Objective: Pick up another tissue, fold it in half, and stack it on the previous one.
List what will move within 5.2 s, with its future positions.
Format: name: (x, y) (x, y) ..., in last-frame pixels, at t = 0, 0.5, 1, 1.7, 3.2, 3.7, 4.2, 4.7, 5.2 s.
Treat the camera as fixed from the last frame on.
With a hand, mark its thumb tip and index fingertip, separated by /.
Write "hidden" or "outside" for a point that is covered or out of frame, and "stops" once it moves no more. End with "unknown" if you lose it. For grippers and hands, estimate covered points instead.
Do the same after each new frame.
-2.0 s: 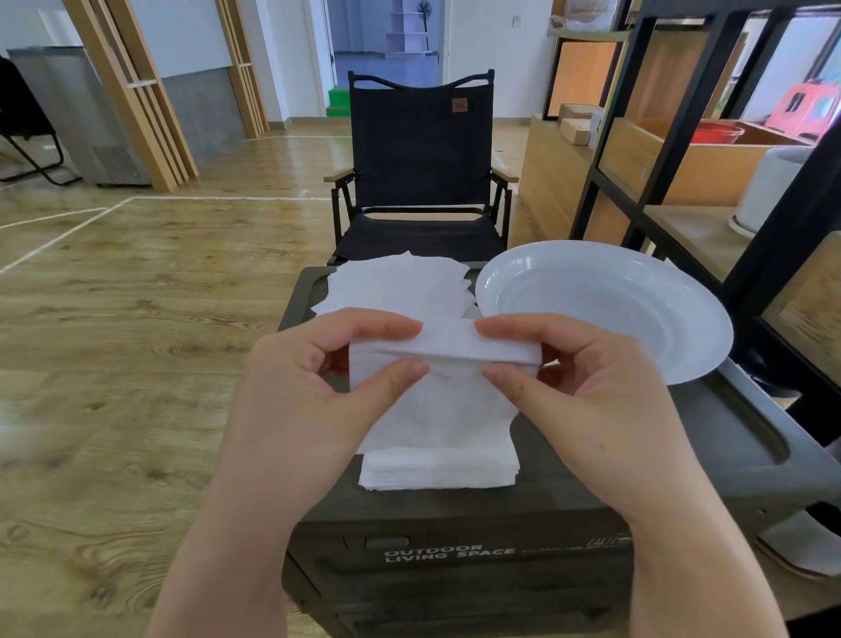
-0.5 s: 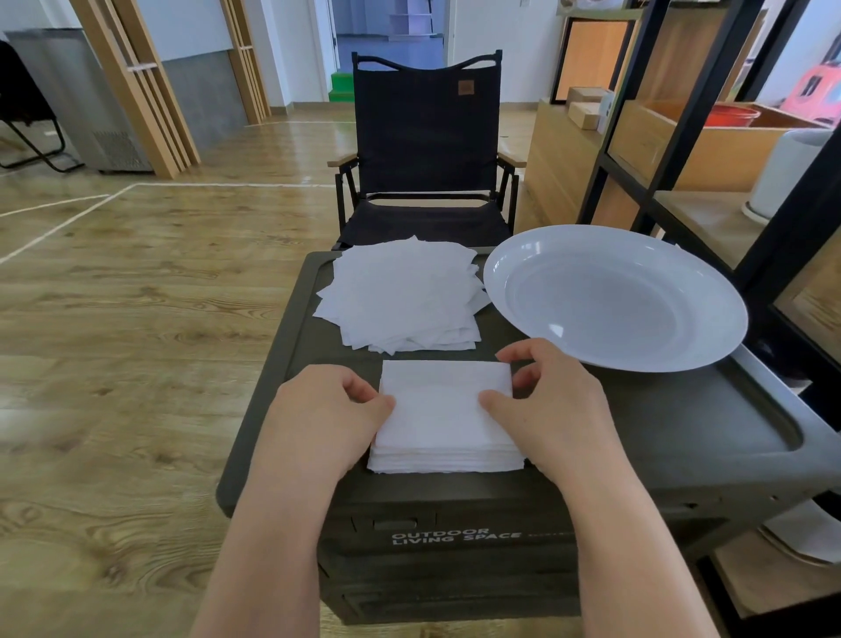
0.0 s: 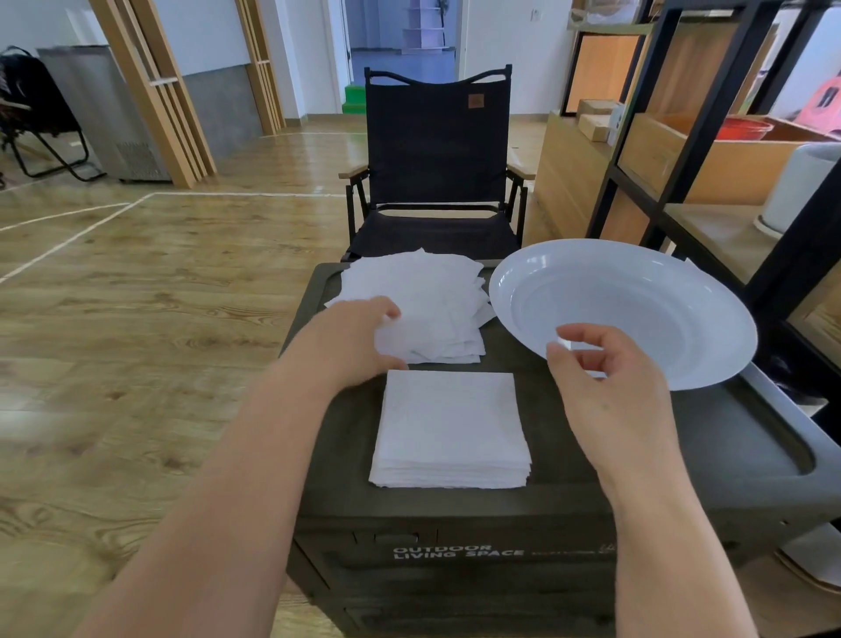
white paper tissue: (418, 303) (418, 296) (447, 327) (459, 389) (449, 416) (453, 414) (453, 414) hidden hidden
white paper tissue: hidden hidden hidden hidden hidden (417, 298) (429, 297) (468, 395) (471, 386)
left hand: (406, 358)/(397, 315) (375, 306)/(381, 311) (422, 309)/(425, 312) (441, 369)/(444, 352) (400, 390)/(385, 422) (404, 341)/(394, 313) (401, 301)/(399, 314) (408, 274)/(456, 298) (442, 352)/(425, 284)
right hand: (550, 336)/(563, 321) (519, 344)/(538, 317) (459, 362)/(467, 322) (483, 353)/(510, 284) (492, 384)/(522, 342) (504, 357)/(532, 336) (499, 355)/(533, 321) (504, 334)/(497, 333) (501, 337)/(546, 258)

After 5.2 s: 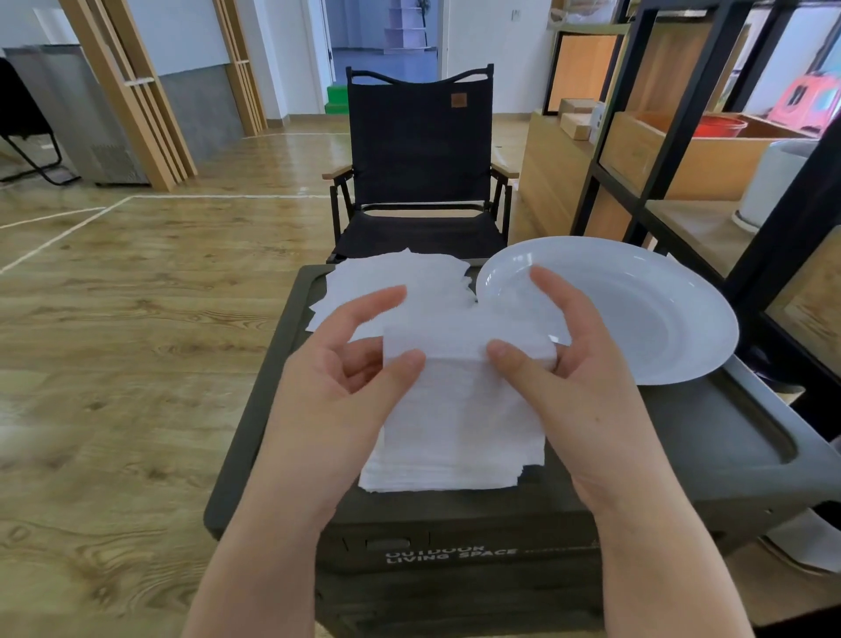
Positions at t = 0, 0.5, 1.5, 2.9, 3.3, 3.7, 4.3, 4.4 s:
white paper tissue: (460, 388) (438, 405) (440, 414) (436, 411) (436, 411) (436, 411) hidden hidden
white paper tissue: hidden hidden hidden hidden (399, 304) (401, 303) (432, 401) (422, 408)
left hand: (429, 354)/(410, 285) (417, 371)/(410, 360) (393, 389)/(370, 370) (384, 369)/(359, 338) (354, 340)/(337, 298) (328, 324)/(339, 341) (397, 327)/(391, 331) (363, 351)/(355, 367)
right hand: (488, 337)/(532, 256) (477, 368)/(472, 355) (478, 388)/(499, 350) (472, 380)/(476, 322) (496, 371)/(504, 321) (514, 355)/(509, 322) (464, 363)/(456, 356) (468, 365)/(460, 360)

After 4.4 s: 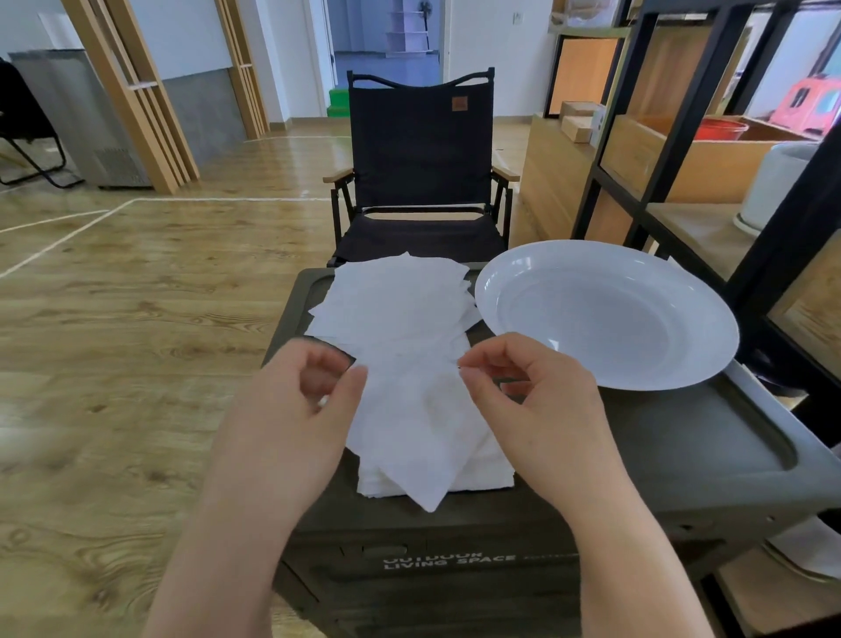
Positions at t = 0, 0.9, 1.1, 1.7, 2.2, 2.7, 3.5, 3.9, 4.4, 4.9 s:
white paper tissue: (418, 414) (424, 407) (439, 405) (453, 412) (432, 403) (428, 414) (435, 417) (435, 417) (435, 417) hidden
white paper tissue: hidden hidden hidden hidden hidden hidden (407, 310) (416, 311) (415, 282) (466, 425)
left hand: (358, 357)/(351, 373) (372, 336)/(385, 315) (399, 383)/(403, 328) (373, 353)/(389, 355) (381, 365)/(389, 372) (369, 380)/(369, 401) (388, 330)/(379, 309) (378, 308)/(376, 316) (359, 305)/(365, 303) (370, 308)/(401, 307)
right hand: (464, 371)/(456, 366) (480, 361)/(457, 342) (485, 355)/(473, 335) (493, 354)/(481, 330) (476, 359)/(507, 316) (469, 386)/(492, 345) (492, 355)/(502, 340) (506, 346)/(518, 333) (468, 366)/(494, 308) (489, 340)/(482, 323)

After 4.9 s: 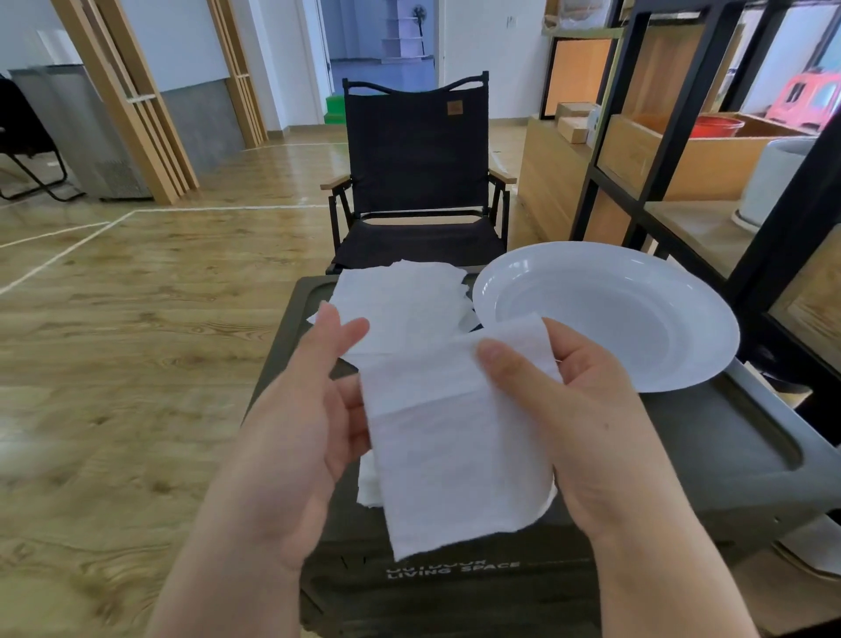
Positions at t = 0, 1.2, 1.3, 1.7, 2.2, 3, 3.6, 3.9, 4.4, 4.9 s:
white paper tissue: (460, 434) (418, 401) (422, 391) (424, 419) (424, 426) (434, 424) (434, 424) hidden hidden hidden
white paper tissue: hidden (356, 308) (356, 308) (356, 308) (356, 308) (386, 305) (446, 323) (486, 415) (457, 425) (415, 420)
left hand: (362, 318)/(395, 315) (410, 382)/(401, 364) (404, 369)/(406, 356) (381, 378)/(384, 408) (376, 388)/(372, 424) (363, 332)/(372, 331) (412, 350)/(408, 354) (325, 318)/(368, 318) (442, 491)/(435, 348) (371, 355)/(396, 343)
right hand: (483, 346)/(476, 329) (475, 352)/(463, 344) (477, 346)/(459, 342) (478, 381)/(480, 404) (480, 391)/(491, 411) (490, 357)/(507, 374) (435, 392)/(451, 318) (476, 377)/(470, 371) (487, 370)/(474, 351) (480, 362)/(464, 330)

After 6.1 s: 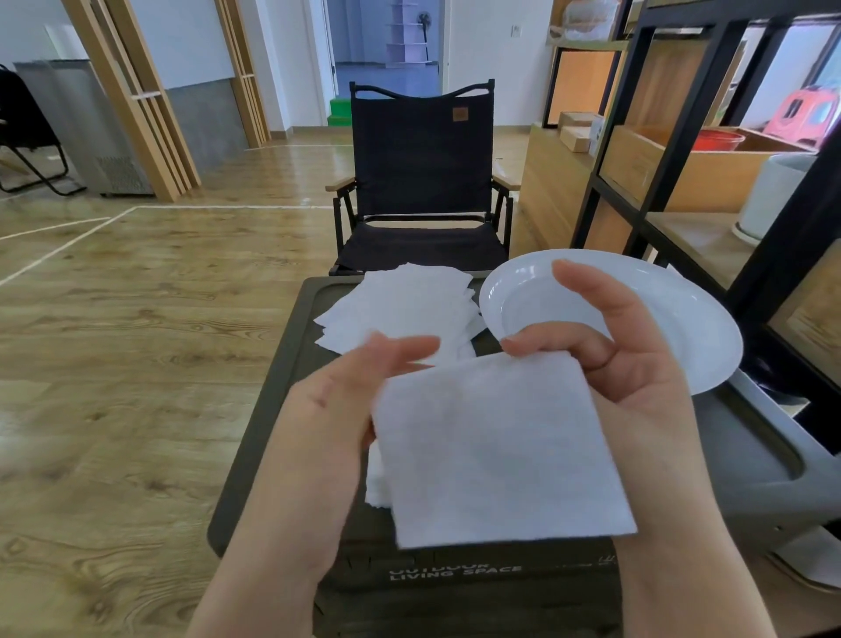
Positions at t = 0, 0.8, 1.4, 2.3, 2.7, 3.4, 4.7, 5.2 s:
white paper tissue: (497, 450) (445, 405) (439, 424) (446, 424) (446, 424) (446, 424) hidden hidden
white paper tissue: hidden hidden (409, 319) (409, 319) (414, 317) (427, 289) (444, 369) (447, 396)
left hand: (395, 348)/(446, 349) (388, 378)/(406, 401) (385, 400)/(378, 418) (417, 350)/(420, 346) (425, 358)/(425, 346) (398, 251)/(409, 261) (406, 317)/(421, 332) (391, 354)/(364, 413)
right hand: (522, 380)/(557, 284) (491, 366)/(482, 393) (485, 397)/(500, 414) (505, 362)/(519, 377) (506, 361)/(517, 377) (511, 338)/(539, 298) (482, 328)/(471, 328) (505, 355)/(527, 402)

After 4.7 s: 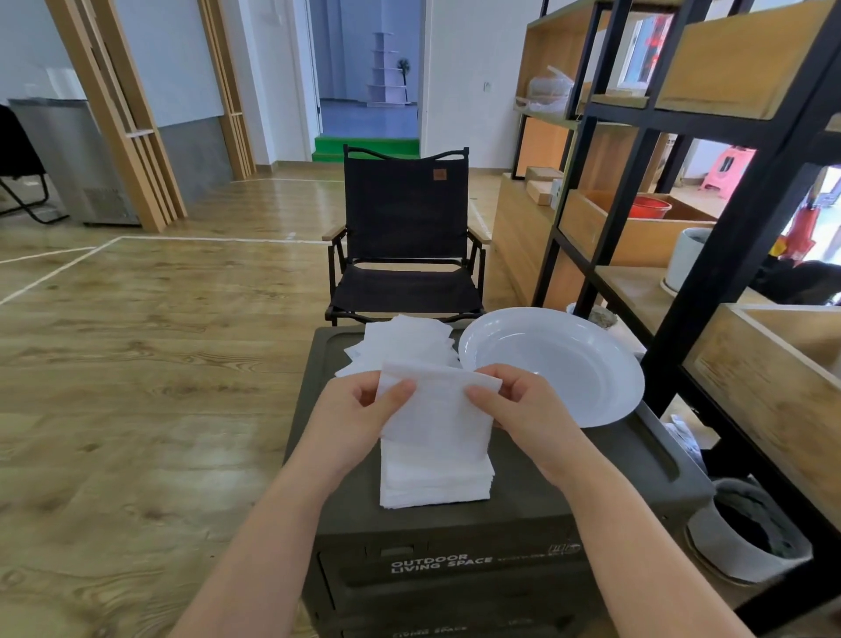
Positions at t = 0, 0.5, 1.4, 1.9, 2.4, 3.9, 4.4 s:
white paper tissue: (438, 410) (437, 427) (434, 445) (434, 445) (434, 445) hidden hidden
white paper tissue: hidden (412, 351) (412, 351) (419, 353) (446, 328) (432, 424) (437, 441)
left hand: (414, 377)/(423, 386) (397, 397)/(380, 440) (409, 393)/(407, 375) (429, 374)/(428, 380) (393, 286)/(404, 309) (400, 400)/(393, 427) (404, 424)/(394, 430)
right hand: (461, 383)/(454, 382) (477, 397)/(492, 430) (466, 403)/(485, 425) (470, 393)/(487, 414) (442, 361)/(457, 321) (460, 395)/(454, 407) (470, 417)/(481, 433)

